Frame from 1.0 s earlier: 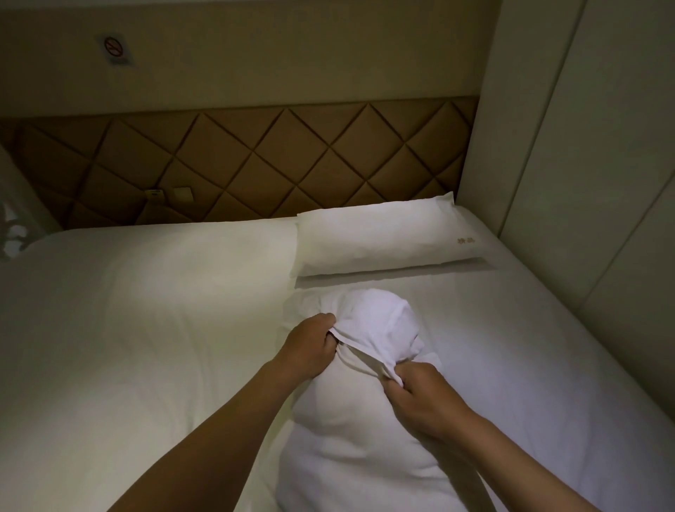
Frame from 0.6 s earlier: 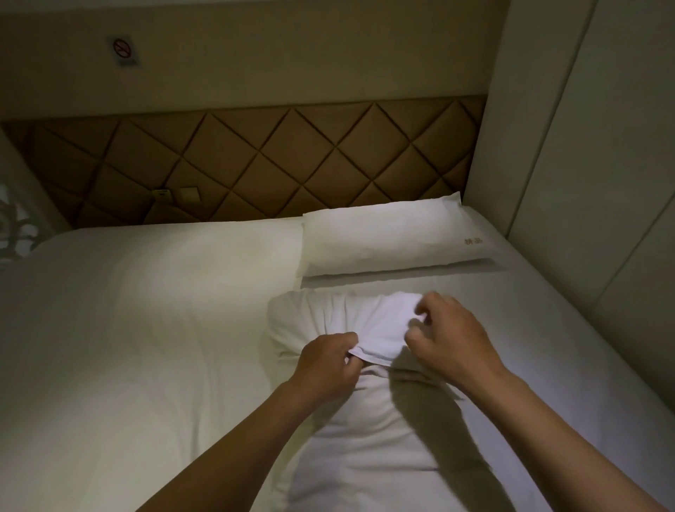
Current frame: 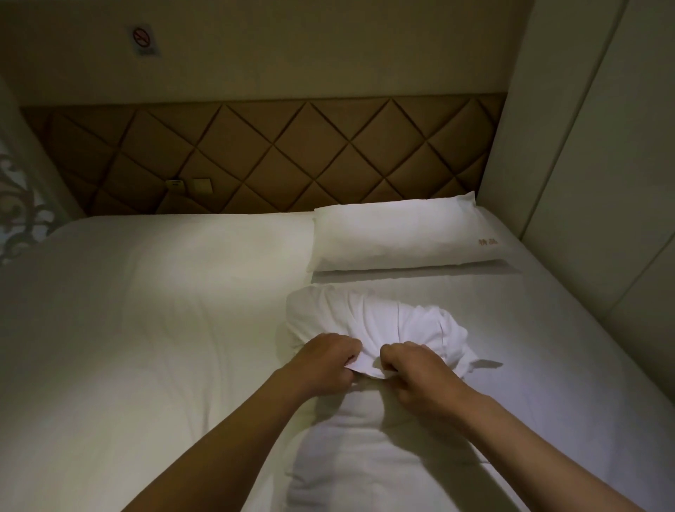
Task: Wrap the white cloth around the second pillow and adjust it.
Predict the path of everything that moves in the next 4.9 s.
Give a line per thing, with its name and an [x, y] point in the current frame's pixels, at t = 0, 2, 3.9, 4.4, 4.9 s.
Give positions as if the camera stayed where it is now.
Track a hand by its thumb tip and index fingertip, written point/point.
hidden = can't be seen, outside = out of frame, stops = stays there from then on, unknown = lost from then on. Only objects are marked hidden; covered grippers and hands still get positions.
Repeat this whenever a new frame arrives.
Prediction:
white pillowcase cloth: [374, 325] [394, 308] [387, 317] [348, 307] [316, 299]
bare off-white pillow: [385, 443] [403, 417] [404, 418] [372, 404] [346, 392]
left hand: [352, 365]/[342, 364] [369, 329]/[353, 312] unknown
right hand: [390, 372]/[397, 376] [392, 305]/[396, 312] [430, 356]/[424, 340] unknown

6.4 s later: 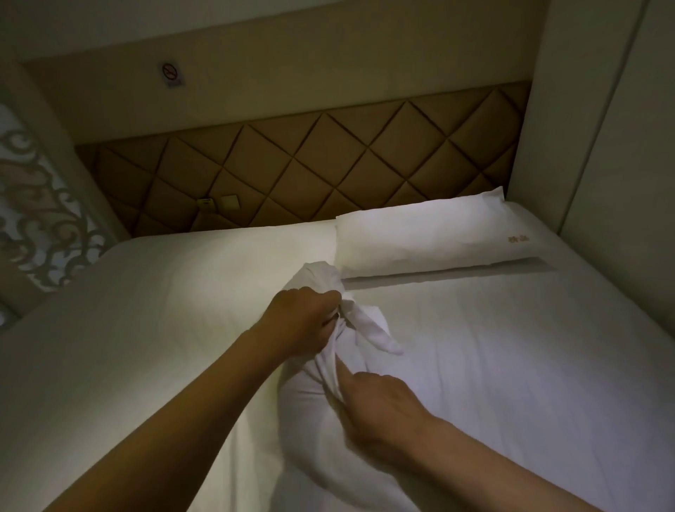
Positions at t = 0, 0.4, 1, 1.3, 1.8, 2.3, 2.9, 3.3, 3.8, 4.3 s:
white pillowcase cloth: [337, 311] [345, 261] [343, 222] [372, 242] [344, 309] [321, 306] [301, 325] [315, 346] [291, 357] [308, 392]
bare off-white pillow: [332, 438] [323, 415] [302, 379] [335, 398] [320, 426] [301, 430] [319, 446] [330, 444] [282, 466] [258, 510]
left hand: [344, 308]/[332, 308] [307, 274]/[312, 266] [284, 261]/[275, 261] [303, 295]/[305, 291] [302, 336]/[300, 344] [317, 330]/[281, 300] [307, 393]/[316, 372] [286, 413]/[292, 391] [196, 441]/[197, 437] [193, 464]/[192, 467]
right hand: [339, 398]/[326, 350] [298, 333]/[309, 300] [296, 262]/[298, 277] [304, 286]/[309, 290] [316, 385]/[303, 355] [322, 383]/[302, 375] [324, 323]/[330, 309] [379, 349]/[378, 348] [352, 377]/[351, 384] unknown

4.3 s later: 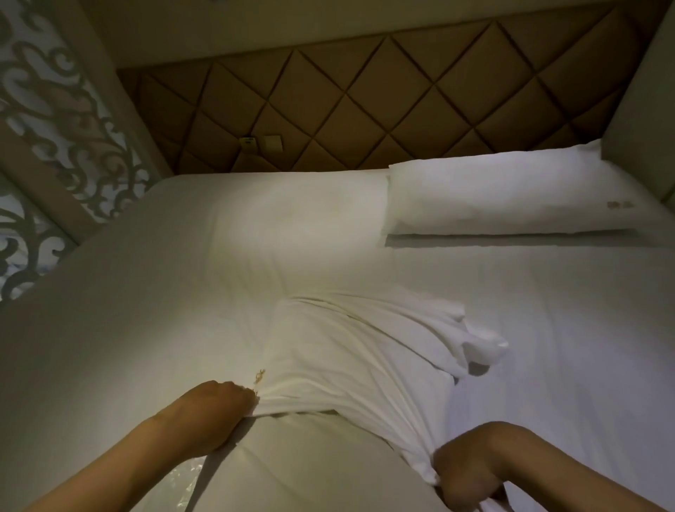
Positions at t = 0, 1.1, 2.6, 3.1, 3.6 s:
white pillowcase cloth: [369, 354] [378, 370] [387, 388] stops
bare off-white pillow: [316, 464] outside outside outside outside
left hand: [251, 411]/[250, 413] [335, 371]/[335, 358] [357, 415]/[339, 368] [358, 416]/[339, 367] [353, 405]/[335, 364]

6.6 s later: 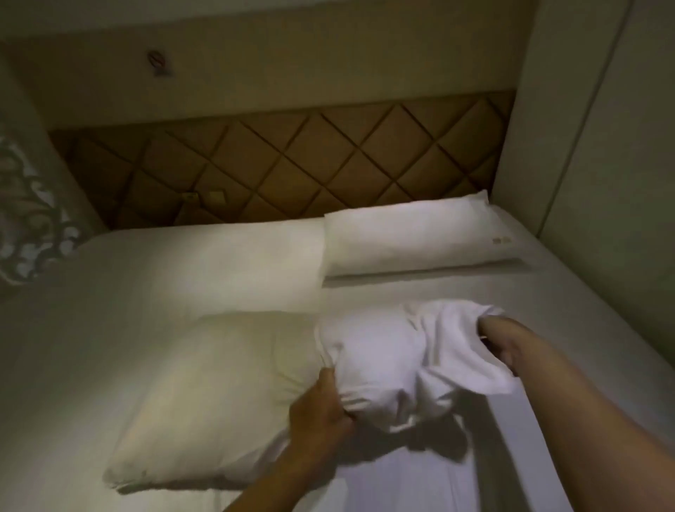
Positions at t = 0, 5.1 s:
white pillowcase cloth: [406, 357] [419, 384]
bare off-white pillow: [248, 393] [290, 354]
right hand: [476, 338]/[467, 345] [470, 361]/[473, 376]

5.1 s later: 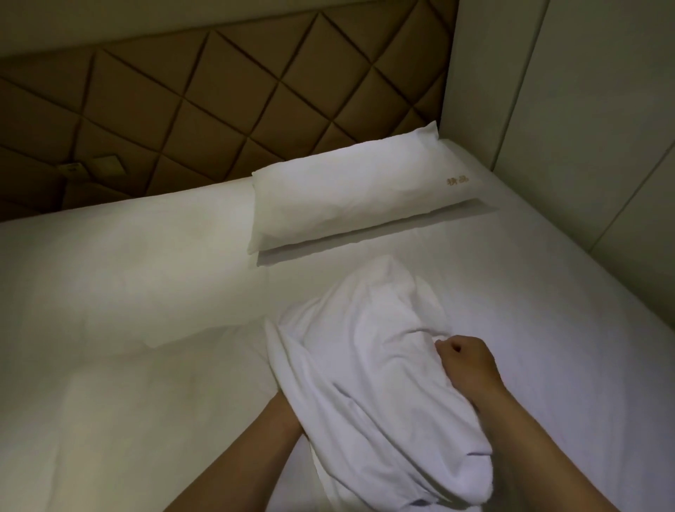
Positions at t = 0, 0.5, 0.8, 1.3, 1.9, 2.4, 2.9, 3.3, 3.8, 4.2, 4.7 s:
white pillowcase cloth: [380, 380] [390, 383] [369, 392] [391, 401] [388, 386] [381, 396] [395, 399] [407, 405] [384, 389] [372, 383] [371, 398]
bare off-white pillow: [179, 406] [231, 416] [206, 427] [249, 424] [249, 424] [249, 424] [299, 451] [334, 438] [322, 418] [314, 401] [289, 394]
right hand: [436, 341]/[442, 360] [428, 359]/[443, 382] [422, 376]/[431, 340] [402, 376]/[430, 340] [448, 354]/[455, 358] [447, 356]/[451, 359] [418, 363]/[423, 344] [414, 370]/[416, 357] [419, 364]/[419, 335] [422, 361]/[417, 341] [421, 363]/[418, 348]

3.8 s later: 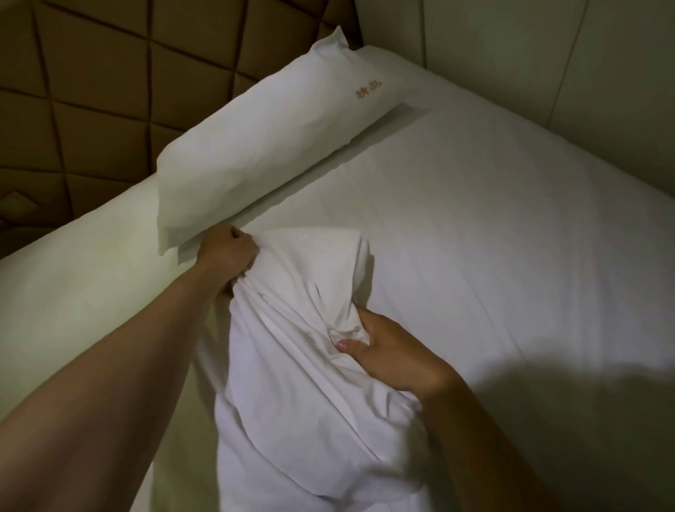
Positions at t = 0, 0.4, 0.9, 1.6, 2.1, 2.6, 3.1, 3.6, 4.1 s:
white pillowcase cloth: [311, 369] [301, 365] [301, 384] [312, 438] [305, 429] [301, 419] [298, 427] [282, 419] [277, 421]
bare off-white pillow: [190, 449] [177, 430] [124, 438] outside stops
left hand: [241, 242]/[246, 253] [233, 265]/[229, 276] [243, 281]/[246, 292] [271, 337]/[261, 355] [233, 302]/[229, 320] [265, 352]/[256, 358] [246, 346]/[240, 359] [214, 319]/[200, 346] [208, 354]/[206, 344]
right hand: [333, 334]/[337, 296] [341, 327]/[339, 303] [340, 330]/[342, 310] [304, 329]/[325, 313] [338, 322]/[366, 319] [344, 280]/[353, 266] [306, 323]/[318, 323] [339, 300]/[345, 315] [322, 308]/[332, 322]

